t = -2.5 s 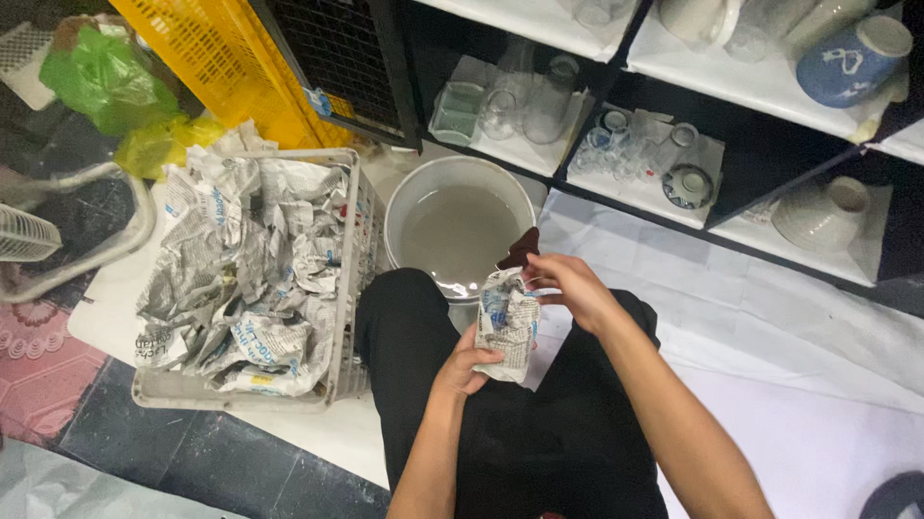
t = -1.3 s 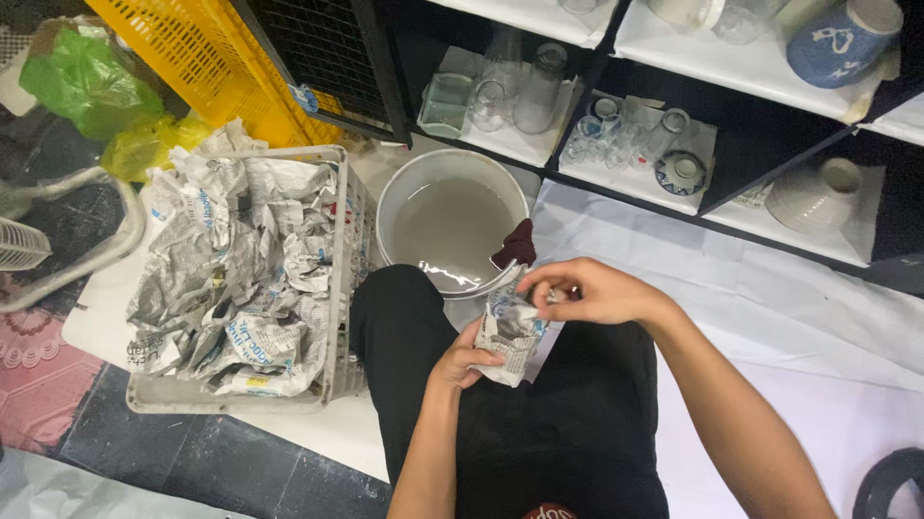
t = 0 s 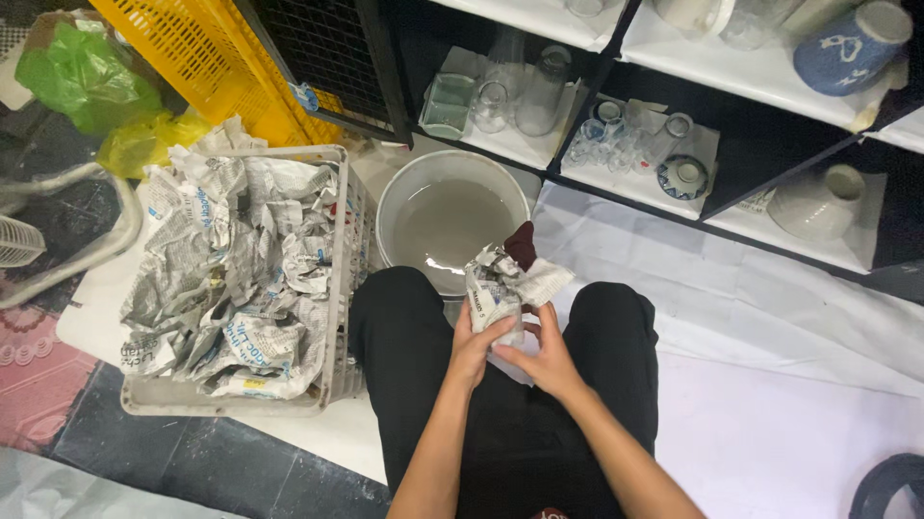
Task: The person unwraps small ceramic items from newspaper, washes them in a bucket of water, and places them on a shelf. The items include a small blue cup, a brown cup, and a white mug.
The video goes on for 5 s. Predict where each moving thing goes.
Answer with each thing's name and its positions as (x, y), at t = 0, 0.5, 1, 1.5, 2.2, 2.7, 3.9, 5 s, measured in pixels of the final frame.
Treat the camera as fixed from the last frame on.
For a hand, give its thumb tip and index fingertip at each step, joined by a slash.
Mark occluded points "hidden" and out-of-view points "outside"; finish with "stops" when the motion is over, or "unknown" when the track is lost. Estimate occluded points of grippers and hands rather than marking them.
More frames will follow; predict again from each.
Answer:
clear drinking glass with blue print: hidden (506, 326) (497, 321) (489, 320) (487, 298) (468, 311) (495, 249) (465, 249)
crumpled newspaper wrapper: (508, 293) (512, 291) (516, 287) (527, 256) (282, 284) (294, 295) (296, 307) (296, 307)
left hand: (508, 323)/(487, 287) (495, 304)/(489, 289) (474, 298)/(496, 289) (464, 296)/(503, 290) (457, 299)/(469, 274) (437, 302)/(451, 274) (476, 273)/(461, 262) (471, 279)/(468, 297)
right hand: (498, 349)/(520, 294) (524, 317)/(525, 306) (530, 314)/(532, 292) (545, 279)/(548, 256) (297, 311)/(291, 281) (303, 337)/(305, 328) (480, 271)/(509, 223) (463, 274)/(464, 266)

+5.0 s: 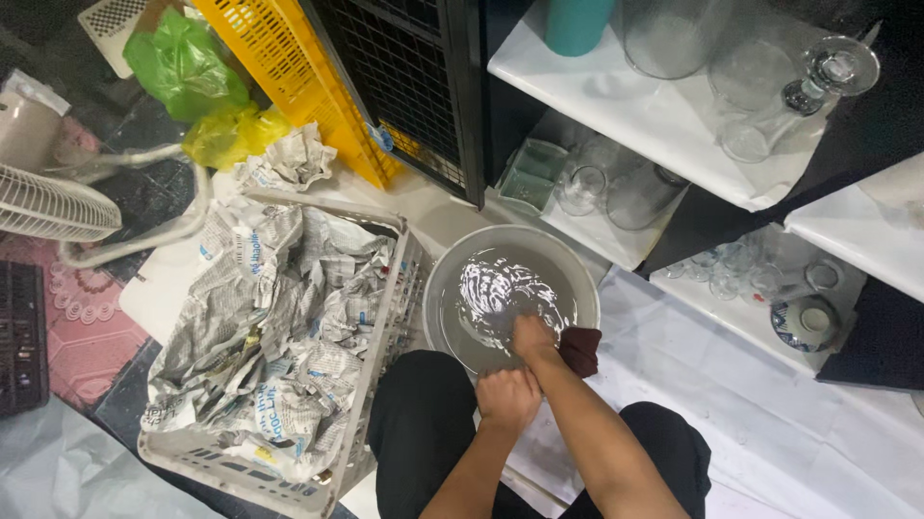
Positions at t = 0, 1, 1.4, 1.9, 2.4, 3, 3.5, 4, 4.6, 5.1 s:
clear drinking glass with blue print: (523, 310) (531, 355) (516, 329) (522, 348) (524, 360) (523, 352) (526, 351) (528, 340) (532, 335) (536, 335)
left hand: (528, 371)/(519, 387) (543, 375)/(529, 348) (501, 314)/(525, 319) (495, 329)/(523, 320) (521, 325)/(507, 345) (525, 353)/(512, 352) (534, 361)/(520, 346) (536, 351)/(521, 321) (553, 354)/(531, 317) (548, 365)/(543, 354)
right hand: (516, 338)/(517, 328) (519, 354)/(526, 351) (521, 365)/(529, 361) (521, 375)/(524, 352) (530, 365)/(536, 346) (538, 354)/(536, 344) (539, 351)/(537, 341) (548, 361)/(540, 331) (524, 369)/(556, 311) (533, 361)/(549, 315)

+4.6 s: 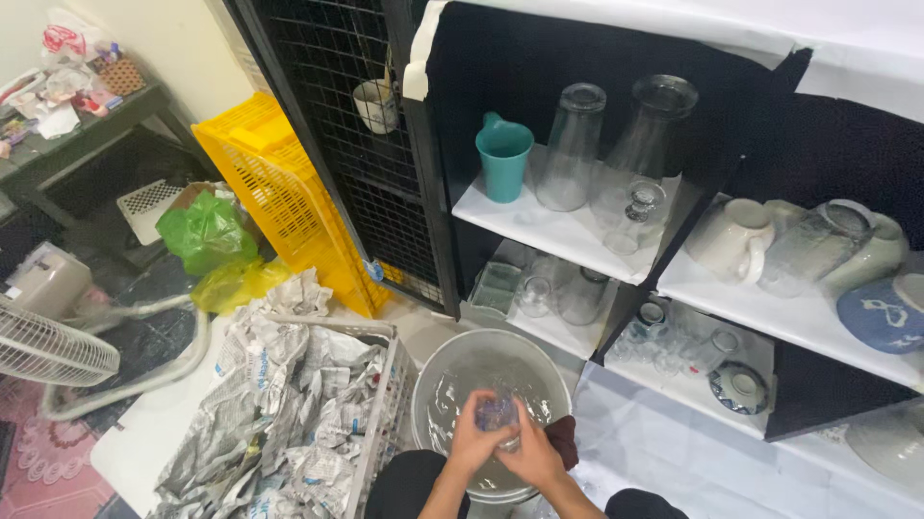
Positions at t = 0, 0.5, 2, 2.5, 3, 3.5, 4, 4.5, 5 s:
clear drinking glass with blue print: (497, 415) (501, 416) (496, 436) (500, 438) (495, 445) (506, 438) (505, 436) (498, 442) (508, 445)
left hand: (514, 429)/(494, 398) (514, 443)/(510, 435) (484, 416)/(490, 423) (487, 421)/(497, 422) (487, 420)/(490, 432) (505, 426)/(507, 431) (487, 413)/(503, 431) (485, 413)/(496, 439) (494, 423)/(510, 424)
right hand: (493, 450)/(517, 393) (501, 442)/(511, 397) (500, 421)/(505, 418) (503, 429)/(503, 418) (498, 431)/(496, 423) (511, 410)/(505, 413) (514, 407)/(508, 419) (507, 425)/(501, 421) (510, 419)/(512, 415)

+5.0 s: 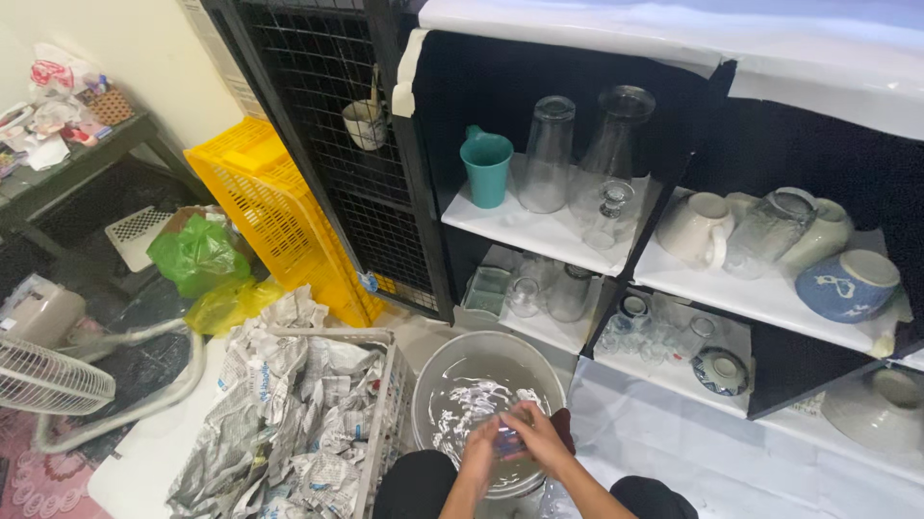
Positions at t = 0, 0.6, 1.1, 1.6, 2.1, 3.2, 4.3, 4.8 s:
clear drinking glass with blue print: (508, 440) (508, 424) (502, 425) (495, 420) (499, 413) (494, 417) (488, 418) (509, 402)
left hand: (494, 418)/(509, 420) (494, 410)/(494, 410) (485, 408)/(501, 417) (477, 398)/(492, 409) (493, 406)/(497, 405) (479, 399)/(490, 407) (477, 394)/(486, 398) (493, 418)/(493, 423)
right hand: (509, 414)/(511, 410) (513, 403)/(510, 402) (497, 417)/(515, 402) (494, 414)/(507, 393) (517, 396)/(510, 389) (511, 402)/(503, 400) (479, 444)/(490, 391) (495, 401)/(517, 390)

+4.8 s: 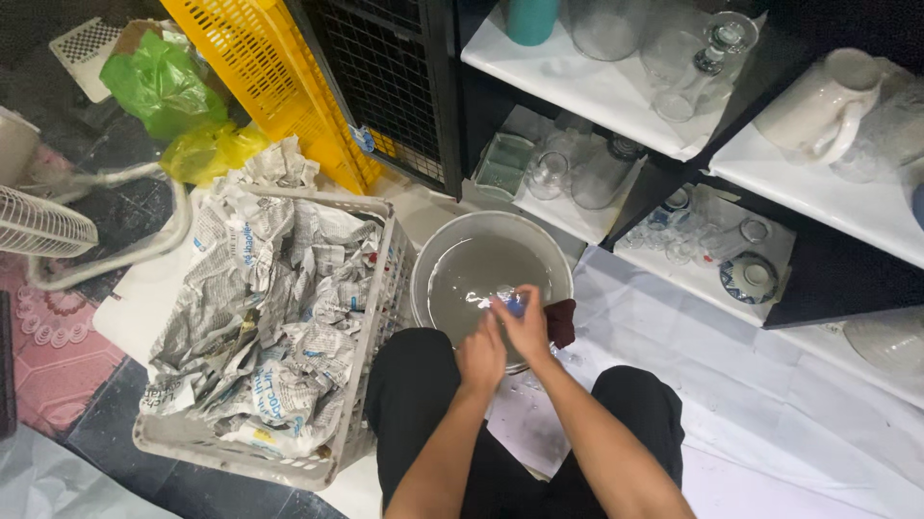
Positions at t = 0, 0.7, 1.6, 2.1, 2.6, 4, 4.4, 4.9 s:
clear drinking glass with blue print: (510, 306) (489, 310) (489, 309) (488, 308) (495, 301) (504, 282) (504, 283) (565, 273)
left hand: (492, 321)/(491, 325) (499, 343)/(490, 353) (464, 298)/(460, 302) (487, 292)/(477, 288) (511, 322)/(485, 283) (504, 343)/(493, 345) stops
right hand: (495, 303)/(519, 293) (481, 320)/(487, 318) (498, 301)/(489, 307) (498, 283)/(486, 294) (524, 275)/(496, 287) (490, 300)/(518, 261) (487, 298)/(520, 262) (539, 286)/(576, 259)

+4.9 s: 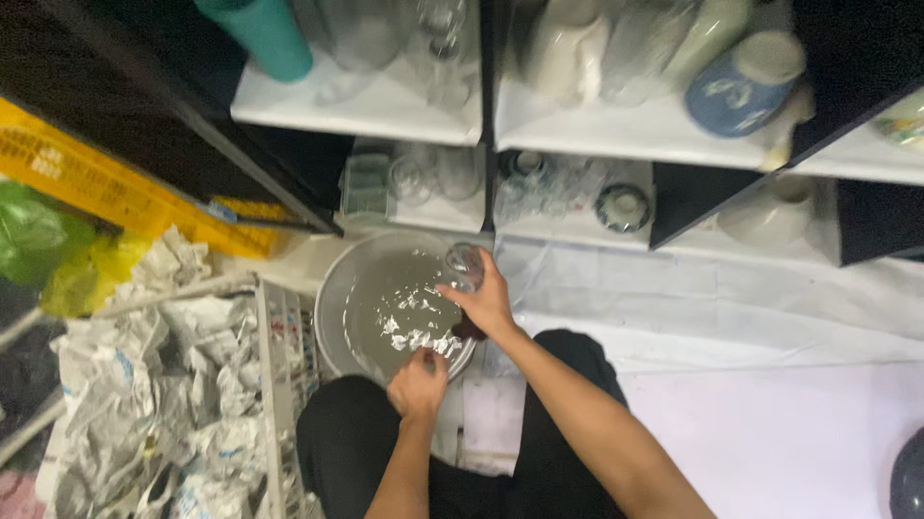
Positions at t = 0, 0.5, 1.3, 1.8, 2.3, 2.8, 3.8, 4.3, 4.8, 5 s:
clear drinking glass with blue print: (462, 268) (602, 227) hidden hidden hidden hidden hidden hidden hidden hidden
crumpled newspaper wrapper: (224, 448) hidden hidden hidden hidden hidden (236, 432) (247, 385) (223, 398) (225, 392)
pile of crumpled newspaper: (156, 414) (156, 414) (156, 414) (156, 414) (156, 414) (156, 414) (138, 452) (162, 421) (158, 430) (153, 423)
left hand: (433, 356)/(428, 357) (528, 270)/(525, 249) (579, 158)/(576, 135) (577, 157)/(575, 134) (580, 159)/(578, 136) (531, 245)/(531, 231) (238, 461)/(219, 455) (312, 483)/(249, 446) (234, 455)/(223, 442) (207, 453)/(192, 434)
right hand: (438, 290)/(470, 250) (572, 238)/(614, 208) (589, 182)/(616, 165) (592, 184)/(600, 171) (592, 204)/(636, 180) (553, 242)/(563, 224) (267, 441)/(265, 430) (282, 429)/(251, 408) (259, 445)/(262, 437) (290, 497)/(294, 471)

